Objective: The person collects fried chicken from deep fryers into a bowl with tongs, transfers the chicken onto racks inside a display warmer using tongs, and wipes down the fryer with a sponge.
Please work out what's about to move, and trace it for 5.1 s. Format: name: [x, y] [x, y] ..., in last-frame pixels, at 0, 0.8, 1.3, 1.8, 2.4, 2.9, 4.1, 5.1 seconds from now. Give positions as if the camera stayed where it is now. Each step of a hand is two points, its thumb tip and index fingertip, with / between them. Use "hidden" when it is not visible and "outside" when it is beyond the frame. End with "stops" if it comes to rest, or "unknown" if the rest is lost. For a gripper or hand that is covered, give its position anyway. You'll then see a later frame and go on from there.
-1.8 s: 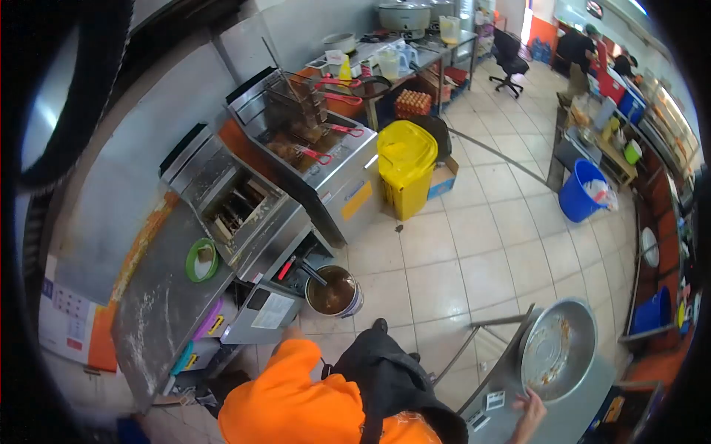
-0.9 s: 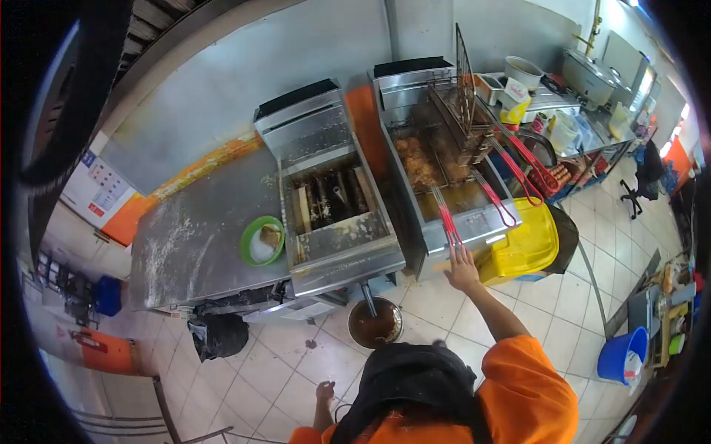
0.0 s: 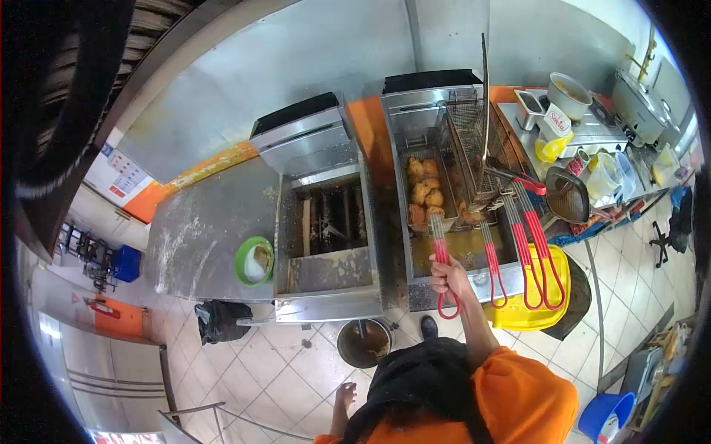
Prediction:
red-handled wire fry basket: [425, 191] [424, 171] stops
stacked empty fry baskets with wire rack: [478, 155] [478, 155] [478, 155] [481, 155] [476, 142] [483, 128] [235, 199] [230, 183]
red-handled metal tongs: [514, 176] [514, 176] [514, 176] [514, 176] [518, 168] [528, 154] [236, 220] [225, 195]
left hand: [356, 386]/[354, 383] [356, 388]/[359, 388] [357, 384]/[356, 384] [362, 384]/[360, 386] [542, 272]/[538, 258] [585, 252]/[576, 233] [186, 346]/[189, 342] [170, 241]/[172, 238]
right hand: [435, 263]/[434, 257] [439, 260]/[436, 250] [504, 296]/[479, 305] [524, 243]/[513, 241] [526, 235]/[520, 233] [533, 257]/[526, 254] [191, 327]/[194, 322] [197, 230]/[201, 233]

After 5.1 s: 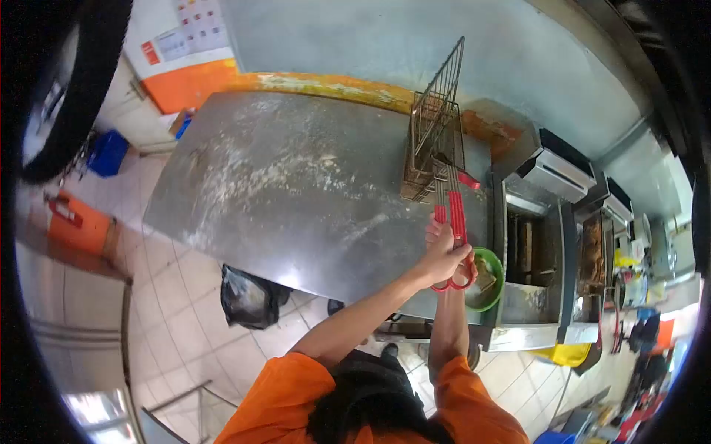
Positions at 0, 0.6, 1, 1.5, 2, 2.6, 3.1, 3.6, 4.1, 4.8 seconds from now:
red-handled wire fry basket: [587, 280] [587, 280] [587, 280] [587, 280] [587, 280] [587, 280] [598, 273] [607, 275] [620, 283] [615, 278]
stacked empty fry baskets with wire rack: [433, 148] [436, 131] stops
red-handled metal tongs: [457, 172] [452, 149] [531, 163] [516, 407] [534, 383] [562, 333] [574, 326] [587, 327] [588, 343] [582, 363]
left hand: [473, 242]/[467, 235] [423, 174]/[425, 171] [394, 194]/[395, 178] [509, 440]/[509, 439] [533, 418]/[534, 413] [567, 371]/[566, 365] [584, 357]/[582, 353] [598, 349]/[596, 347] [599, 361]/[597, 359] [594, 377]/[592, 375]
right hand: [456, 220]/[443, 221] [459, 147]/[463, 144] [569, 208]/[558, 210] outside outside/[517, 438] [583, 377]/[585, 372] [591, 351]/[591, 347] [591, 349]/[591, 349] [607, 337]/[604, 339] [615, 312]/[616, 311]

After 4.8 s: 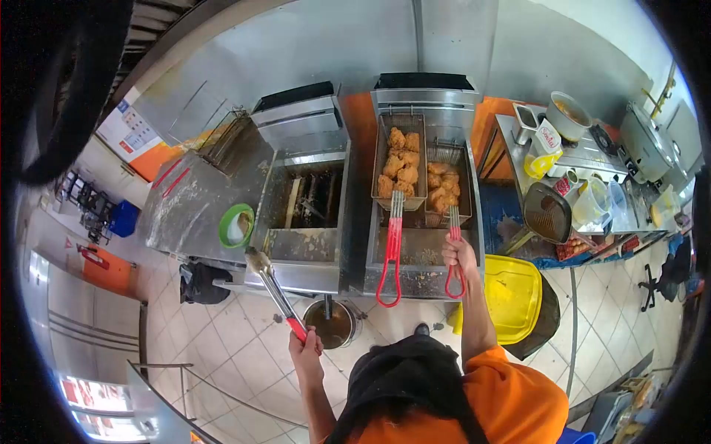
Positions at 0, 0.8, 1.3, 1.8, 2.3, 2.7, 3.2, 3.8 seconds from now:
red-handled wire fry basket: [444, 184] [446, 161] [450, 163] [450, 163] [450, 163] [450, 163] hidden hidden
red-handled metal tongs: [278, 295] [283, 285] [305, 282] [375, 174] [392, 189] [392, 189] hidden hidden
left hand: [312, 331]/[308, 325] [309, 322]/[310, 320] [323, 317]/[323, 311] [365, 207]/[359, 203] [368, 188]/[359, 186] [327, 382]/[330, 385] outside outside
right hand: [449, 236]/[450, 235] [461, 223]/[457, 222] [469, 307]/[459, 320] [478, 358]/[475, 365] [482, 361]/[480, 365] [478, 343]/[474, 346] [365, 349]/[370, 348] [267, 421]/[271, 418]

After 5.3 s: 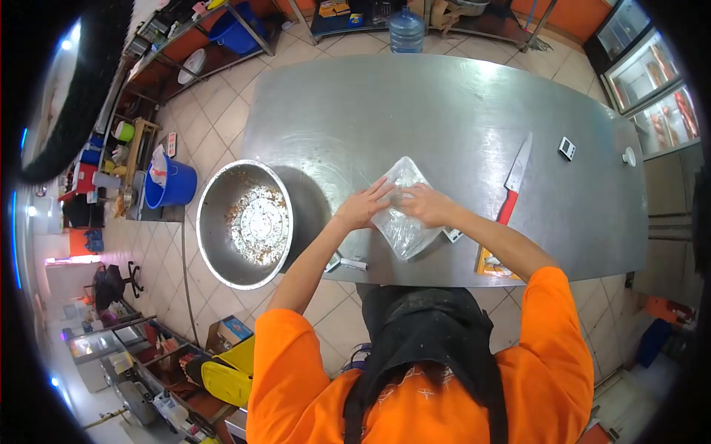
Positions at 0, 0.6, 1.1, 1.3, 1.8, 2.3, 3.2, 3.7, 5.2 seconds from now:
clear plastic bag: [407, 209] [408, 219] [412, 222] [413, 223] [417, 228] [412, 221] [419, 217] [420, 217] [412, 213]
small pale food piece: hidden hidden hidden hidden hidden hidden [412, 207] [436, 221] [423, 225]
left hand: [377, 227]/[392, 206] [399, 212]/[397, 205] [388, 210]/[390, 208] [389, 212]/[396, 209] [389, 216]/[397, 208] [392, 220]/[398, 199] [405, 229]/[403, 200] [396, 220]/[386, 200] [381, 216]/[384, 211]
right hand: [412, 214]/[405, 211] [412, 223]/[411, 224] [412, 230]/[411, 225] [416, 231]/[416, 226] [413, 229]/[411, 225] [398, 215]/[398, 212] [413, 213]/[414, 198] [435, 222]/[439, 211] [409, 226]/[408, 219]

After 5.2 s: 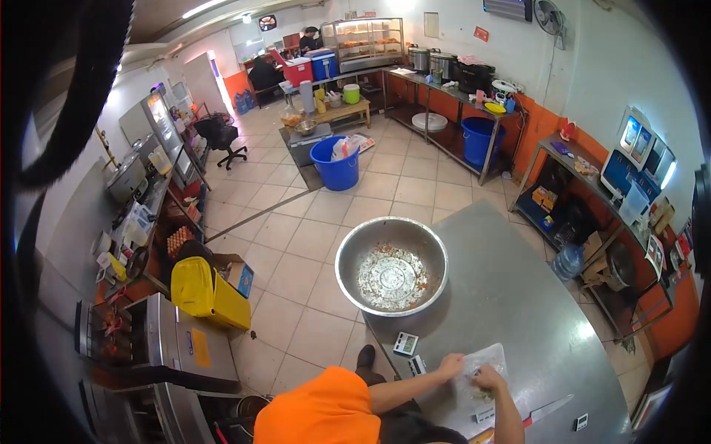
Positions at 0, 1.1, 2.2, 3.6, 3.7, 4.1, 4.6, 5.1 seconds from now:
red-handled metal tongs: hidden hidden [96, 343] [92, 300] [101, 305] stops
left hand: [463, 359]/[465, 358] [350, 342]/[351, 338] [249, 431]/[256, 432] [268, 391]/[276, 391] [270, 392]/[277, 392] [291, 386]/[296, 383] [285, 384]/[290, 384] [264, 386]/[270, 391]
right hand: [472, 380]/[473, 376] [511, 373]/[514, 366] [140, 364]/[138, 361] [89, 286]/[90, 285] [96, 289]/[96, 288] [101, 299]/[99, 299] [68, 268]/[73, 279] [68, 276]/[62, 281]

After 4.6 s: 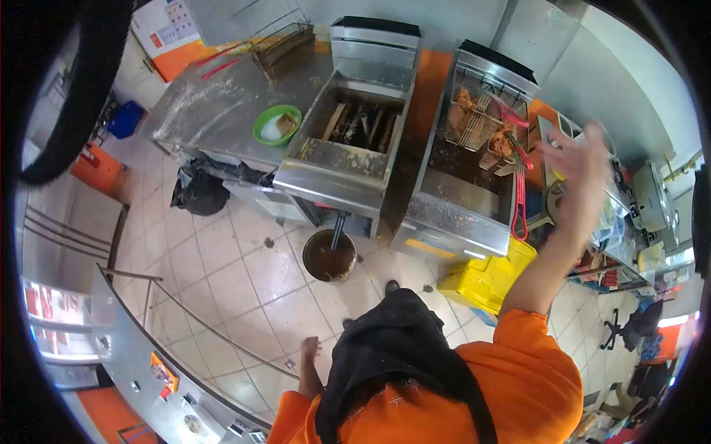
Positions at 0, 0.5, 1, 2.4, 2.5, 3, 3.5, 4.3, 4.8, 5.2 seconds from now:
large steel bowl: outside outside outside [394, 179] [392, 174] [385, 166] [372, 175] [377, 173] [374, 178] [337, 212]
red-handled wire fry basket: [471, 117] hidden hidden [471, 100] [463, 106] [421, 136] [408, 141] [444, 119] [455, 85] [474, 112]
left hand: [317, 338]/[317, 338] [291, 360]/[290, 355] outside [360, 221]/[360, 215] [358, 215]/[359, 210] [364, 201]/[365, 198] [355, 213]/[355, 212] [362, 220]/[363, 216] [348, 227]/[347, 226] [321, 273]/[321, 272]
right hand: [589, 135]/[563, 130] [562, 231]/[559, 154] [205, 270]/[197, 223] [481, 169]/[482, 165] [479, 197]/[480, 191] [441, 268]/[444, 258] [428, 275]/[429, 256] [427, 259]/[432, 239] [438, 197]/[438, 182] [487, 135]/[477, 125]

